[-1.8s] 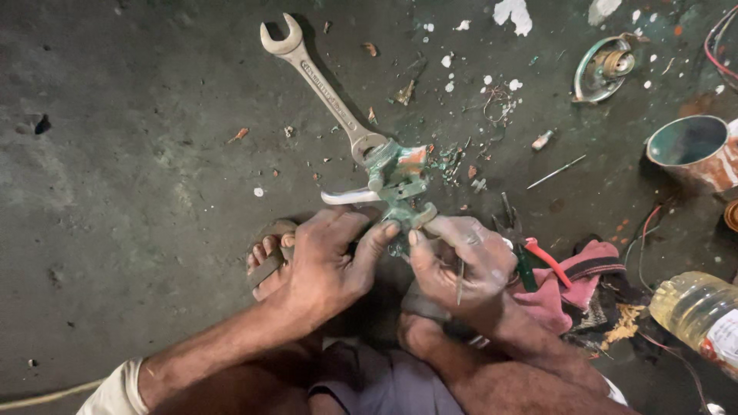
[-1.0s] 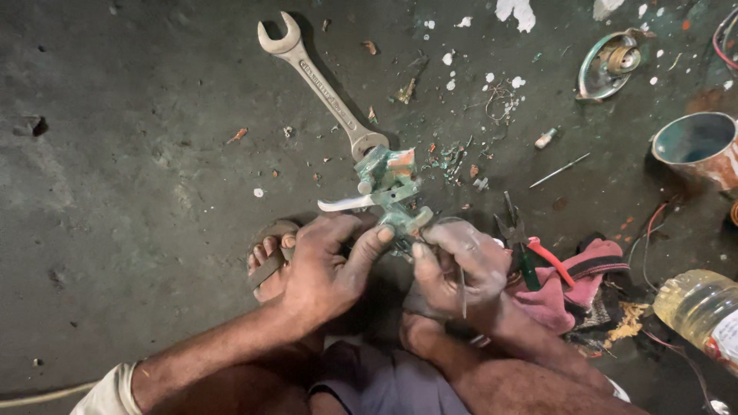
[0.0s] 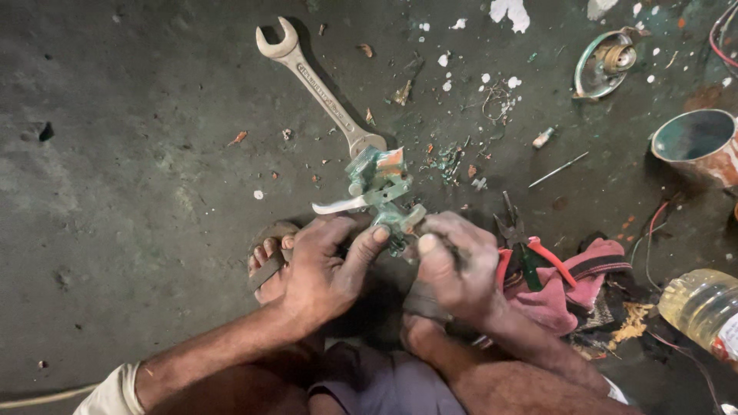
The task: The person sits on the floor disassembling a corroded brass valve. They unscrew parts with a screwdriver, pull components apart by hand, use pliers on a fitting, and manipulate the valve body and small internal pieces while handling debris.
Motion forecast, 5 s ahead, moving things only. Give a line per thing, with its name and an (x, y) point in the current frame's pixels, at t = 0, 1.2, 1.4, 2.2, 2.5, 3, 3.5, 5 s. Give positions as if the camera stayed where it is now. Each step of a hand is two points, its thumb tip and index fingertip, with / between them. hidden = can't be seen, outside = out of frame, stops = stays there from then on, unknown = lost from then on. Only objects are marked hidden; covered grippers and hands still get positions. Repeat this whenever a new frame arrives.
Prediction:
green corroded valve body with silver lever and hose: (385, 193) (388, 200) (385, 199) (386, 197) (391, 202) (387, 199) (396, 210) (397, 199)
flat pointed metal blade: hidden (454, 248) (452, 248) (448, 248) (466, 243) (438, 259) (441, 252) hidden
left hand: (383, 235)/(373, 233) (387, 241)/(377, 238) (386, 240)/(376, 234) (387, 236)/(377, 236) (392, 241)/(379, 246) (386, 236)/(381, 242) (393, 247)/(385, 248) (391, 237)/(390, 242)
right hand: (425, 238)/(421, 227) (423, 240)/(427, 245) (414, 241)/(427, 245) (425, 241)/(418, 237) (421, 241)/(434, 235) (407, 247)/(413, 245) (436, 237)/(413, 240) (434, 238)/(423, 229)

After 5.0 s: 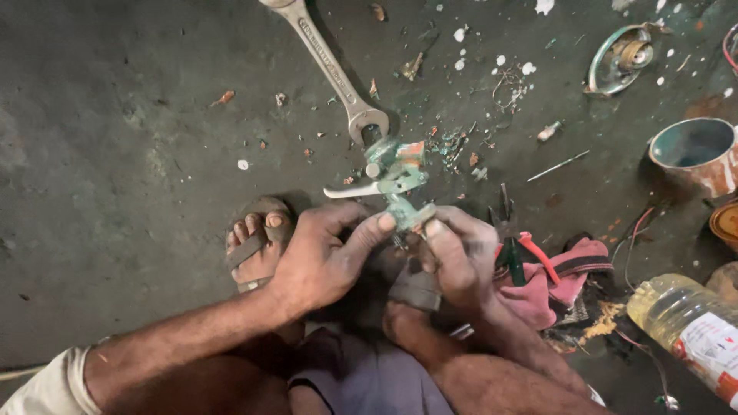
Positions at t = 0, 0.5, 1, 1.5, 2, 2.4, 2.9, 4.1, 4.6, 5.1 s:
green corroded valve body with silver lever and hose: (397, 184) (395, 176) (403, 186) (414, 205) (408, 182) (405, 176) (404, 200) (377, 172) (361, 151) (351, 145)
flat pointed metal blade: hidden (447, 271) (440, 250) (490, 281) (450, 300) (479, 248) (453, 252) (456, 206) stops
red-handled pliers: (512, 236) (512, 236) (512, 236) (512, 236) (512, 236) (512, 236) (512, 236) (510, 242) (453, 243) (439, 225)
left hand: (388, 226)/(384, 232) (389, 219)/(377, 223) (392, 224)/(384, 231) (384, 204)/(387, 244) (388, 208)/(402, 229) (393, 229)/(390, 222) (394, 245)/(376, 238) (383, 234)/(392, 217) (374, 209)/(381, 185) (363, 208)/(369, 184)
right hand: (433, 231)/(422, 220) (415, 218)/(424, 211) (434, 219)/(415, 227) (434, 240)/(454, 213) (425, 237)/(440, 221) (438, 234)/(424, 215) (435, 236)/(435, 245) (503, 261)/(513, 250) (467, 292)/(468, 272) (449, 267)/(460, 259)

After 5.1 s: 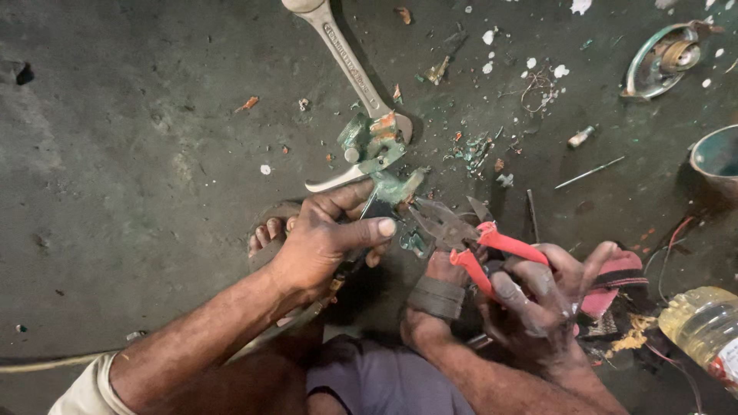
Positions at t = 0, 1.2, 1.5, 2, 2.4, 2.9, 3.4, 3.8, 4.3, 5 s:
green corroded valve body with silver lever and hose: (381, 161) (389, 176) (390, 177) (377, 166) (377, 165) (379, 168) (379, 170) (382, 175) (417, 186) (412, 196)
red-handled pliers: (469, 242) (465, 272) (464, 274) (462, 246) (456, 246) (458, 249) (461, 248) (522, 224) (553, 214) (553, 214)
left hand: (393, 229)/(398, 201) (392, 244)/(404, 211) (393, 249)/(405, 217) (384, 235)/(377, 189) (384, 234)/(390, 200) (386, 235)/(389, 202) (386, 238)/(393, 201) (384, 242)/(395, 220) (418, 251)/(425, 213) (415, 253)/(414, 216)
right hand: (480, 288)/(493, 281) (548, 316)/(518, 333) (548, 330)/(520, 343) (493, 305)/(495, 278) (488, 324)/(476, 294) (487, 328)/(477, 296) (484, 299)/(481, 272) (519, 274)/(530, 262) (467, 265)/(474, 247) (445, 230)/(447, 233)

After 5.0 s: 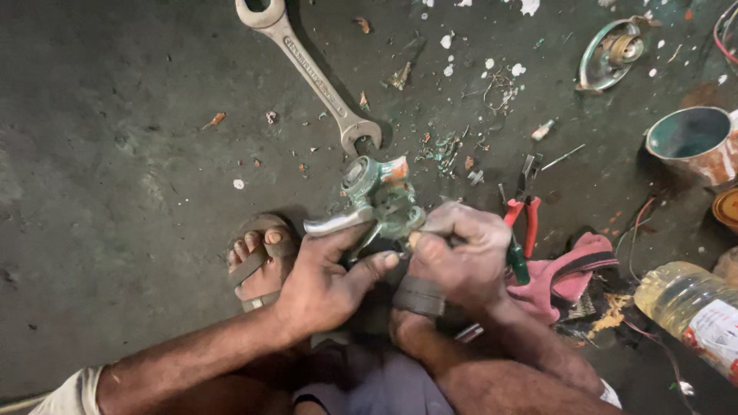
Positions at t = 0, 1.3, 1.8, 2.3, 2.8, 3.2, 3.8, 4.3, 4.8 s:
green corroded valve body with silver lever and hose: (385, 204) (397, 222) (393, 258) (393, 222) (388, 197) (389, 203) (381, 203) (383, 214) (386, 215)
left hand: (393, 259)/(390, 223) (401, 279)/(399, 246) (393, 316)/(396, 288) (400, 287)/(406, 267) (403, 265)/(403, 231) (405, 270)/(405, 241) (399, 268)/(398, 240) (399, 278)/(398, 248) (394, 285)/(401, 258)
right hand: (421, 234)/(422, 236) (428, 261)/(423, 254) (430, 297)/(409, 305) (439, 286)/(436, 269) (432, 249)/(444, 245) (425, 249)/(435, 247) (425, 271)/(427, 253) (421, 258)/(431, 252) (435, 271)/(440, 268)

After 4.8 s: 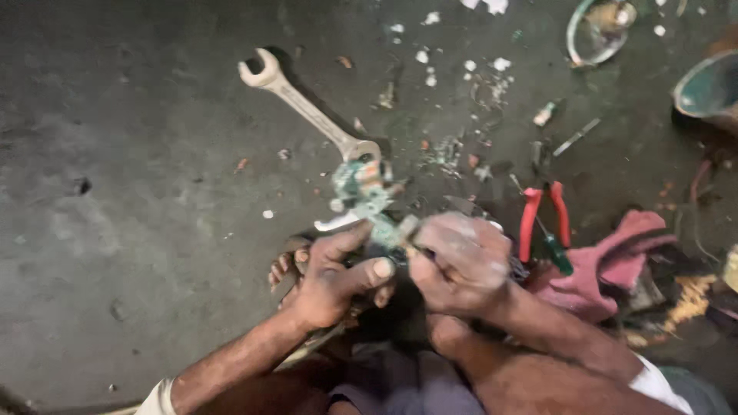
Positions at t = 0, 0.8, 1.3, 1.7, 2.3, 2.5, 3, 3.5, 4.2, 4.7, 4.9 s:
green corroded valve body with silver lever and hose: (371, 204) (329, 179) (302, 162) (336, 187) (376, 187) (380, 184) (377, 164) (370, 146) (471, 126) (428, 175) (429, 176)
small green metal bracket: hidden (425, 239) (425, 239) (435, 228) (456, 205) (438, 207) (411, 210) (408, 194) (511, 207) (497, 201) (492, 202)
left hand: (385, 267)/(394, 243) (358, 236)/(342, 224) (336, 210)/(323, 198) (367, 239)/(345, 215) (389, 248)/(339, 228) (386, 250)/(324, 184) (365, 225)/(319, 163) (354, 241)/(368, 154) (441, 216)/(441, 187) (441, 242)/(408, 218) (440, 247)/(407, 220)
right hand: (416, 247)/(417, 242) (605, 136)/(618, 122) (535, 205)/(547, 200) (427, 257)/(427, 233) (454, 218)/(468, 188) (435, 223)/(446, 187) (412, 215)/(418, 186) (433, 206)/(410, 170) (546, 239)/(545, 172) (512, 225)/(529, 177) (510, 222)/(540, 171)

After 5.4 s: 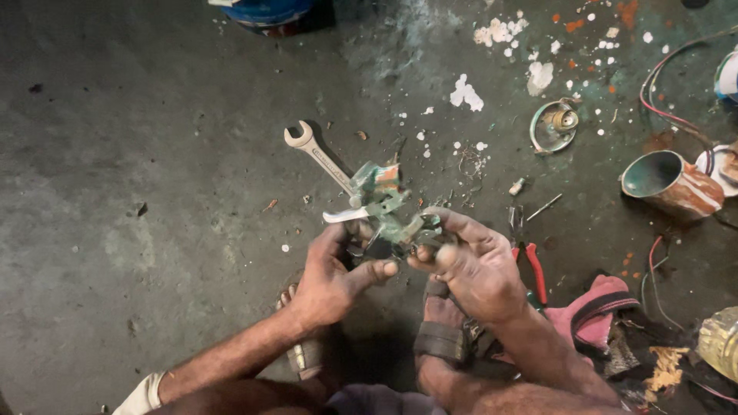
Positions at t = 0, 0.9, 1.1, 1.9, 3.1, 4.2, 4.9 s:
green corroded valve body with silver lever and hose: (385, 204) (388, 217) (388, 219) (396, 225) (374, 241) (386, 251) (414, 237)
small green metal bracket: (428, 231) (424, 228) (424, 232) (416, 243) (412, 268) (410, 270) (425, 258)
left hand: (390, 267)/(374, 241) (396, 277)/(386, 236) (398, 282)/(384, 243) (405, 289)/(397, 250) (390, 300)/(378, 269) (397, 299)/(393, 269) (405, 294)/(398, 258)
right hand: (453, 244)/(433, 213) (428, 251)/(444, 205) (427, 258)/(445, 214) (406, 265)/(439, 208) (408, 301)/(468, 223) (412, 304)/(459, 232) (425, 275)/(457, 217)

